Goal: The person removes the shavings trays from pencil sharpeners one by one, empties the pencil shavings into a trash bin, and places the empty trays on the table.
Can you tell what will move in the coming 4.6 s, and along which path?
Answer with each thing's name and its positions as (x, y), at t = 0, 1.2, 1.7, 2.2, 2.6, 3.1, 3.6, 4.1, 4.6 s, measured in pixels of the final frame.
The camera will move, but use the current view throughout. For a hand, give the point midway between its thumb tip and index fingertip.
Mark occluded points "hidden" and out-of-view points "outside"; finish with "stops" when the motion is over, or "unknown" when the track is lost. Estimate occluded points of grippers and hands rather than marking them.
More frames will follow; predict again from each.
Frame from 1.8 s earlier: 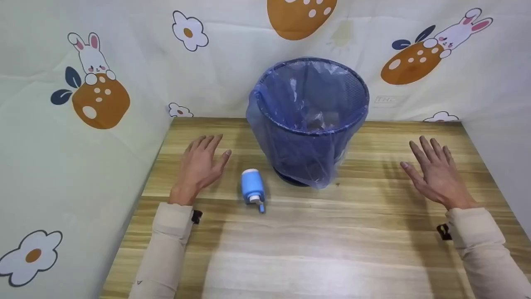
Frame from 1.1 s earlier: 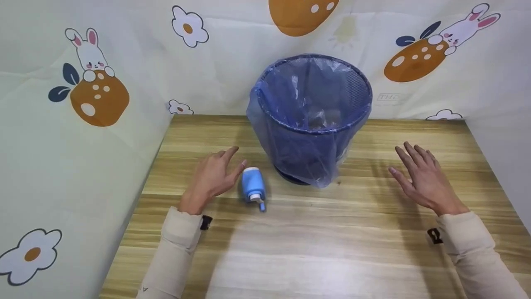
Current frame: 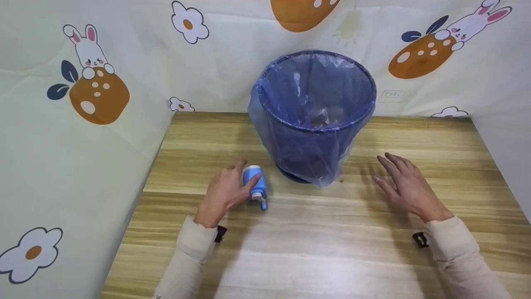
blue pencil sharpener: (256, 182) (263, 181) (264, 181) (266, 184) (270, 185) (275, 189) (279, 190) (284, 192) (287, 195)
left hand: (250, 171) (262, 178) (264, 180) (265, 183) (270, 186) (275, 189) (281, 190) (287, 192) (291, 194)
right hand: (375, 170) (367, 177) (364, 179) (360, 183) (355, 184) (350, 185) (346, 187) (339, 190) (330, 193)

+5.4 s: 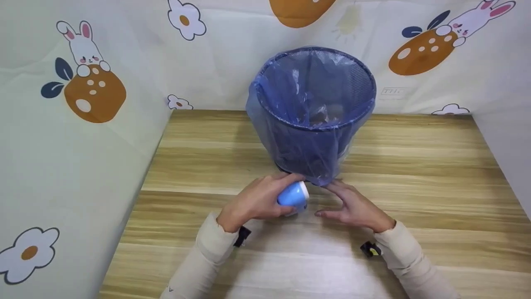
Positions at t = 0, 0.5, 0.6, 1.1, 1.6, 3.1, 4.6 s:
left hand: (297, 197) (302, 200) (303, 200) (304, 201) stops

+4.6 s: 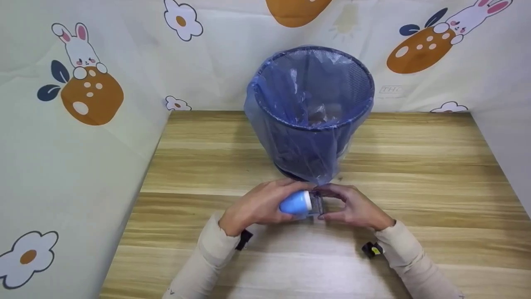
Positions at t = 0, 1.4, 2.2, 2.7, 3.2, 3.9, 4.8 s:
blue pencil sharpener: (295, 203) (290, 204) (286, 204) (285, 206) stops
clear plastic shavings tray: (314, 205) (319, 203) (327, 201) (329, 200) (331, 200) (336, 198) (340, 196)
left hand: (303, 205) (294, 206) (289, 206) (289, 208) (289, 209) (289, 209) (288, 202)
right hand: (314, 207) (324, 207) (331, 205) (333, 204) (335, 204) (340, 202) (345, 201)

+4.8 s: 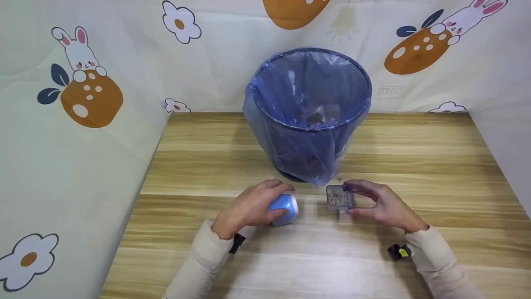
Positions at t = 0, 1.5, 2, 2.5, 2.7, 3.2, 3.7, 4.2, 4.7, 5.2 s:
clear plastic shavings tray: (339, 197) (349, 190) (353, 189) (358, 184) (361, 179) (366, 166) (373, 153) (378, 145) (379, 135) (376, 128)
left hand: (287, 203) (284, 141) (287, 136) stops
right hand: (344, 202) (354, 194) (357, 193) (363, 187) (366, 183) (371, 171) (379, 159) (385, 151) (387, 141) (384, 132)

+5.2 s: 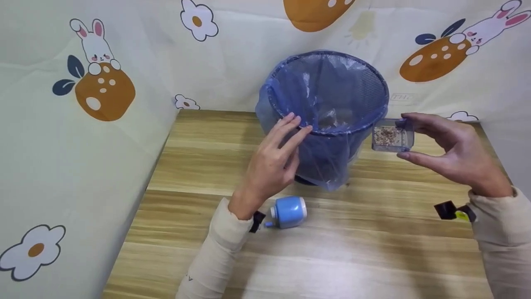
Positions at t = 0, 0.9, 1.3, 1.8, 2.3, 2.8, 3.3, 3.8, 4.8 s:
clear plastic shavings tray: (392, 135) (381, 120) (366, 113) (356, 102) (350, 98) (346, 94) (344, 93) stops
right hand: (400, 141) (388, 125) (375, 119) (366, 109) (358, 103) (351, 98) stops

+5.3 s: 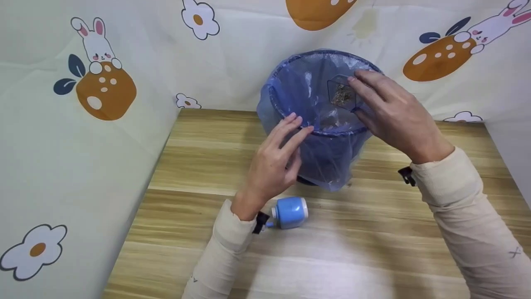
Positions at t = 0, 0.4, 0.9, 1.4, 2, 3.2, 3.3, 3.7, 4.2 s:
clear plastic shavings tray: (343, 91) (343, 90) (342, 89) (341, 88) (340, 86) (342, 84) (342, 84) (345, 82) (354, 82)
right hand: (350, 100) (349, 99) (349, 99) (349, 98) (349, 97) (351, 98) (351, 97) (353, 96) (363, 91)

